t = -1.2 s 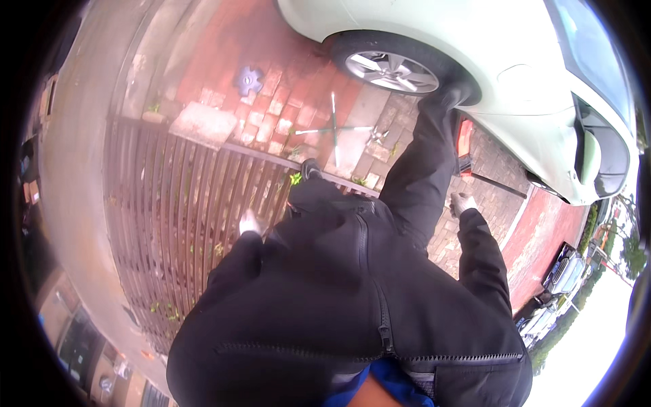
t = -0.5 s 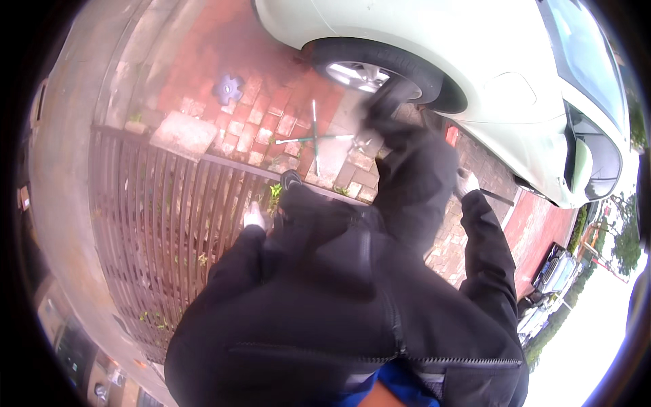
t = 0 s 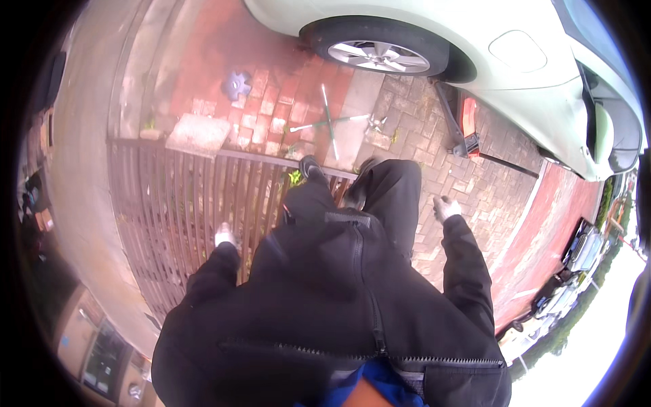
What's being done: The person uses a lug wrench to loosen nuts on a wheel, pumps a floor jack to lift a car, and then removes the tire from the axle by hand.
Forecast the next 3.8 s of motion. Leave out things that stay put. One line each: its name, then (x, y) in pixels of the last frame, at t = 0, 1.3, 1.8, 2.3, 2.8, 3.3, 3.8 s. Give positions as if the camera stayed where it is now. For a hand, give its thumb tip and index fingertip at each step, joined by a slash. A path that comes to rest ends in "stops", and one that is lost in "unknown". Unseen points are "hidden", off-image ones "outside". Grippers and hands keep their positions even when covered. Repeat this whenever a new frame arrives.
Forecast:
left hand: (224, 222)/(229, 225) (248, 203)/(259, 204) (262, 219)/(273, 218) (280, 183)/(289, 179) (380, 114)/(381, 112) (422, 53)/(413, 49) (415, 44)/(407, 44)
right hand: (436, 199)/(437, 204) (448, 212)/(450, 218) (473, 223)/(474, 230) (436, 119)/(446, 115) (408, 32)/(422, 24) (418, 18)/(417, 7) (427, 9)/(425, 2)

